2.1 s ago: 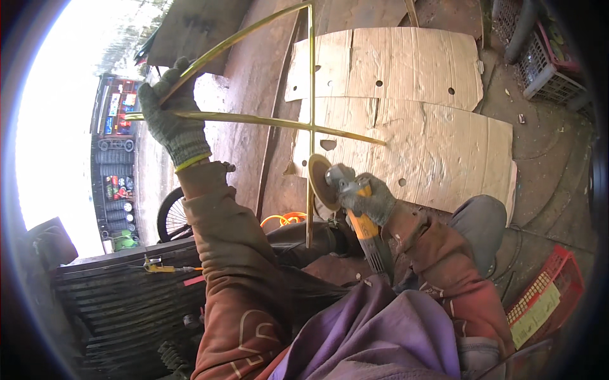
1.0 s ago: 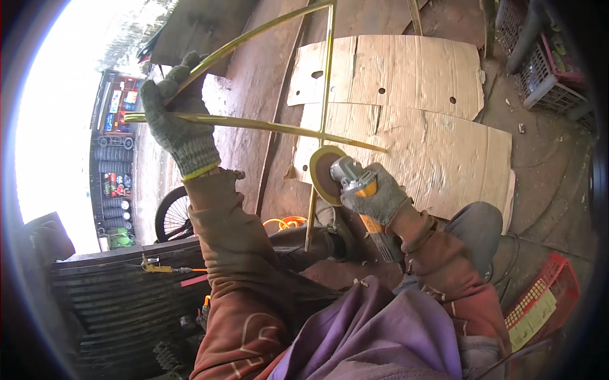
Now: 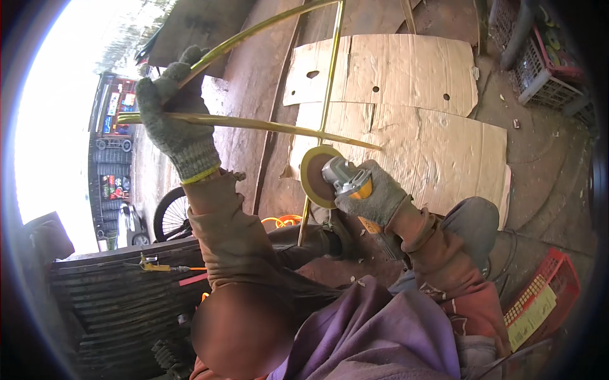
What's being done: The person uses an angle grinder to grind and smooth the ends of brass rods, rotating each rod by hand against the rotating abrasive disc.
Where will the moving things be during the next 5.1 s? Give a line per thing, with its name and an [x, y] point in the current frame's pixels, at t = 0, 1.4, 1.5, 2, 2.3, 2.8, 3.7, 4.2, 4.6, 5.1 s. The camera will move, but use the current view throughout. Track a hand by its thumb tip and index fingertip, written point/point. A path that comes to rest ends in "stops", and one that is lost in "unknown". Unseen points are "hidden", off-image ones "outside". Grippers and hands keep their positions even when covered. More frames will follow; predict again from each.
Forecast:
welded brass rod frame: [322, 135] [324, 134] [324, 133] [309, 144] [282, 171] [292, 102] [408, 133] [401, 136] [389, 141] [331, 115]
orange angle grinder: [358, 190] [363, 183] [363, 182] [375, 193] [392, 183] [411, 189] [417, 181] [407, 192] [413, 182] [491, 233]
left hand: [138, 86]/[168, 80] [136, 91]/[169, 79] [137, 90]/[170, 78] [145, 80]/[171, 80] [185, 50]/[211, 49] [432, 34]/[417, 20] [557, 57]/[545, 40] [566, 69]/[532, 28] [529, 51]/[518, 30] [505, 36]/outside
right hand: [341, 200]/[353, 175] [343, 198]/[356, 171] [343, 197]/[356, 171] [356, 205]/[371, 179] [367, 199]/[389, 169] [392, 217]/[413, 179] [424, 242]/[452, 206] [426, 246]/[450, 214] [438, 246]/[457, 216] [510, 206]/[498, 196]

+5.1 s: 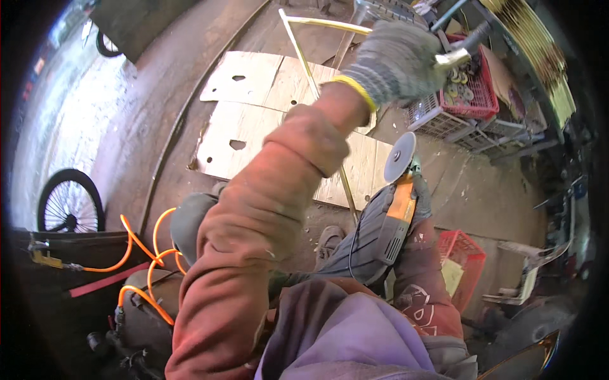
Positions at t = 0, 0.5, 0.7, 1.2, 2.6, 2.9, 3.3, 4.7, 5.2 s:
welded brass rod frame: [314, 90] [342, 132] [340, 134] [287, 141] [271, 110] [255, 148] [263, 163] [260, 170] [333, 168]
orange angle grinder: [402, 199] [389, 202] [385, 200] [389, 200] [399, 209] [357, 218] [325, 211] [325, 216] [382, 215]
left hand: [438, 71]/[434, 50] [399, 89]/[386, 41] [377, 77]/[374, 25] [323, 164]/[326, 176] [279, 175]/[285, 186] [252, 227]/[273, 233] [259, 241]/[276, 249] [261, 251]/[278, 254] [338, 241]/[338, 248]
right hand: [415, 176]/[402, 175] [410, 184]/[390, 175] [404, 181]/[385, 172] [405, 179]/[389, 169] [410, 185]/[392, 188] [352, 219]/[346, 192] [312, 232]/[310, 198] [312, 239]/[312, 206] [368, 234]/[377, 207]

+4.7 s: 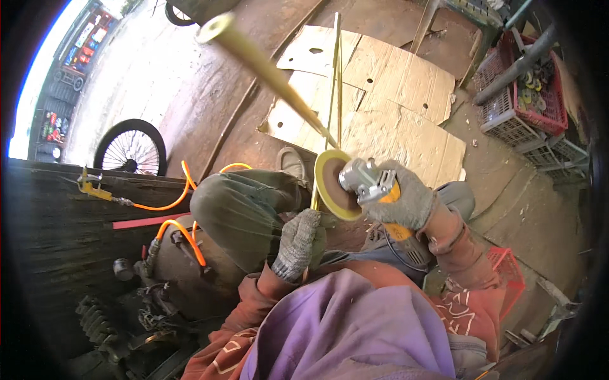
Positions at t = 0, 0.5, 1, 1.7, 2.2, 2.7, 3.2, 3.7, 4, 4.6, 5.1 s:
welded brass rod frame: [327, 135] [401, 146] [411, 153] [419, 160] [422, 163] [406, 163] [399, 162] [398, 164] [399, 165] [367, 147] [337, 130]
orange angle grinder: [383, 192] [439, 205] [446, 210] [439, 216] [449, 210] [423, 226] [423, 221] [425, 225] [426, 224] [379, 219] [392, 193]
left hand: [313, 213]/[329, 221] [390, 222]/[389, 230] [402, 230]/[404, 224] [408, 237]/[412, 228] [409, 239]/[413, 235] [387, 241]/[388, 234] [383, 236]/[382, 238] [378, 239]/[379, 240] [378, 239]/[379, 241] [338, 215]/[345, 218] [321, 211]/[328, 216]
right hand: [365, 211]/[372, 179] [421, 221]/[437, 196] [428, 229]/[446, 203] [419, 235]/[442, 208] [423, 232]/[440, 209] [404, 247]/[425, 214] [407, 240]/[426, 209] [405, 243]/[416, 216] [407, 245]/[419, 215] [365, 246]/[375, 203] [377, 219]/[386, 182]

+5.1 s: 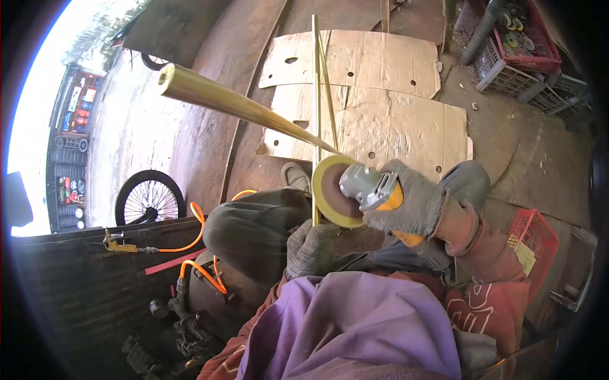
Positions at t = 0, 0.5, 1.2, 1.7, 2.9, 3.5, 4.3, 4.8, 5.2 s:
welded brass rod frame: [317, 142] [329, 146] [331, 145] [344, 138] [290, 141] [284, 139] [278, 140] [273, 142] [269, 140]
orange angle grinder: [383, 193] [369, 204] [377, 198] [363, 198] [338, 194] [328, 183] [326, 193] [318, 198] [316, 193]
left hand: [319, 225]/[330, 227] [323, 230]/[335, 227] [328, 226]/[340, 224] [316, 225]/[319, 215] [274, 217]/[269, 211] [271, 212]/[270, 209] [269, 214]/[266, 212] stops
right hand: [370, 224]/[377, 181] [361, 236]/[364, 185] [369, 229]/[375, 184] [352, 230]/[354, 185] [325, 219]/[333, 180] [318, 206]/[327, 167] [315, 219]/[320, 182] [307, 217]/[311, 181] [304, 213]/[308, 180]

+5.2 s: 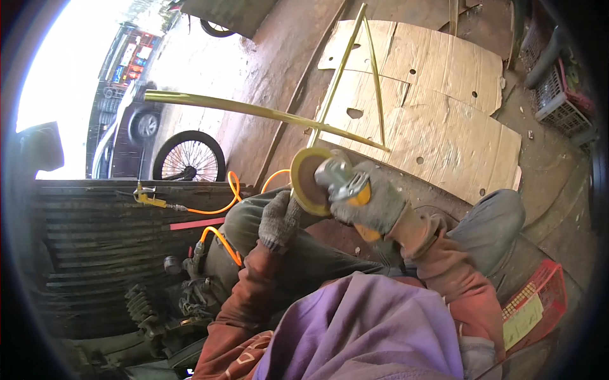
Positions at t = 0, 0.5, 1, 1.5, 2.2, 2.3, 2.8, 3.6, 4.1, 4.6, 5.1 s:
welded brass rod frame: [319, 125] [345, 136] [374, 150] [399, 154] [459, 165] [468, 174] [474, 189] [477, 187] [477, 188] [475, 190] [472, 187]
orange angle grinder: [354, 190] [392, 191] [421, 238] [444, 224] [475, 254] [486, 243] [489, 250] [489, 233] [488, 227] [480, 233] [482, 239]
left hand: [301, 200]/[299, 198] [328, 214]/[329, 216] [366, 234]/[368, 234] [391, 241]/[394, 239] [442, 252]/[446, 240] [447, 251]/[452, 244] [451, 257]/[458, 248] [451, 259]/[456, 250] [450, 260]/[455, 247] stops
right hand: [337, 208]/[349, 175] [375, 216]/[389, 179] [404, 265]/[418, 218] [420, 251]/[443, 209] [452, 272]/[477, 235] [462, 260]/[488, 232] [466, 264]/[488, 246] [466, 250]/[484, 226] [463, 239]/[474, 214] [458, 248]/[467, 221] [461, 248]/[469, 236]

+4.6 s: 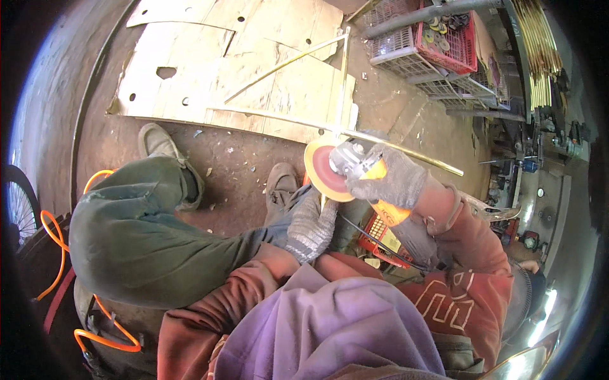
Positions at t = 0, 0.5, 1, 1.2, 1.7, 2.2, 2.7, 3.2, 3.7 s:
welded brass rod frame: [338, 129] [335, 127] [329, 124] [320, 120] [320, 120] [312, 115] [276, 104] [258, 97] [262, 97]
orange angle grinder: [369, 169] [375, 173] [370, 188] [369, 181] [372, 184] [370, 180] [348, 182] [337, 182] [335, 169]
left hand: [334, 200]/[331, 185] [333, 201]/[327, 188] [324, 201]/[320, 195] [318, 202]/[308, 201] [315, 199]/[308, 198] [309, 202]/[305, 206] [275, 208]/[275, 211] [264, 203]/[263, 206] [262, 206]/[265, 209]
right hand: [354, 189]/[346, 161] [358, 188]/[356, 175] [354, 198]/[354, 186] [354, 196]/[356, 177] [357, 196]/[356, 179] [354, 192]/[353, 180] [335, 199]/[328, 169] [325, 208]/[320, 168] [320, 191]/[319, 161]

